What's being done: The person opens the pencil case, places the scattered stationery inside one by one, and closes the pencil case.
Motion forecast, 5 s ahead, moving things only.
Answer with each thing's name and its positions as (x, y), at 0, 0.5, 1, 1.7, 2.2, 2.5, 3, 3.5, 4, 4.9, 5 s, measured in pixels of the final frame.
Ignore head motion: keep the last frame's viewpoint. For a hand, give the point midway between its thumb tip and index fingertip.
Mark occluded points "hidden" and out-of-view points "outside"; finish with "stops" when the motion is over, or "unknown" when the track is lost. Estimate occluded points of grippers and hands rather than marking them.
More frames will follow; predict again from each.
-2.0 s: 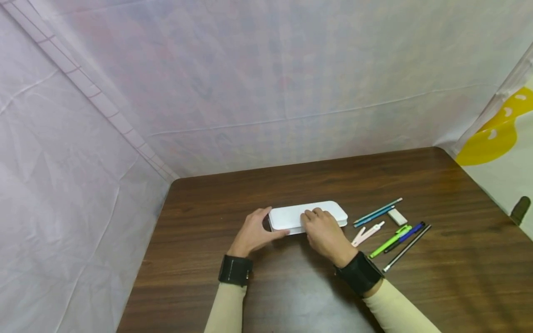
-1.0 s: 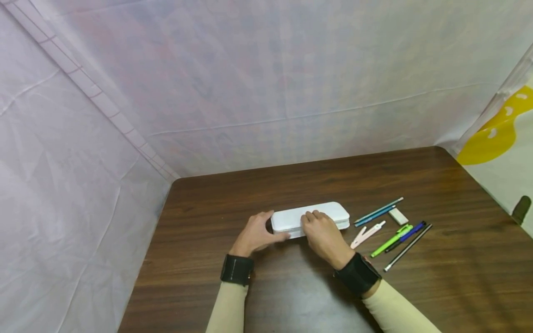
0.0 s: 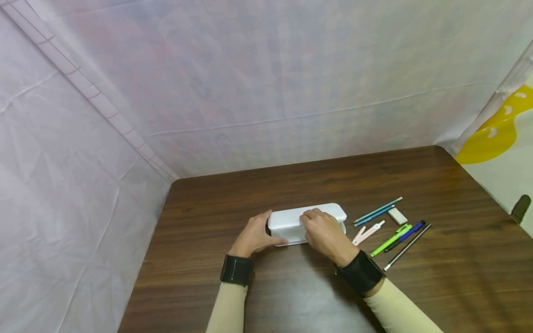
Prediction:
left hand: (280, 225) (278, 225) (278, 227) (277, 224) (277, 222) (276, 218) (274, 211) (273, 203) (271, 194) (270, 185) (270, 185)
right hand: (304, 224) (303, 224) (303, 224) (297, 239) (305, 246) stops

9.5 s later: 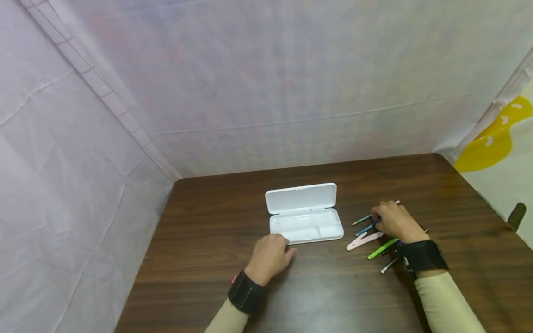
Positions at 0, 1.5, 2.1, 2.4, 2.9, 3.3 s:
blue pen: (374, 225) (375, 221) (375, 215) (370, 213) (359, 210) (350, 208)
right hand: (373, 222) (374, 219) (375, 215) (371, 214) (360, 211) (351, 209)

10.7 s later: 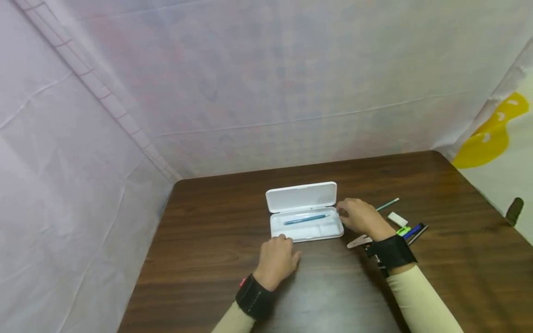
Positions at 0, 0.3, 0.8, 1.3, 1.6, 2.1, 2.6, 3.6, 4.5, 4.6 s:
right hand: (336, 215) (344, 216) (352, 216) (362, 214) (365, 213) (367, 213) (370, 215) (369, 221) stops

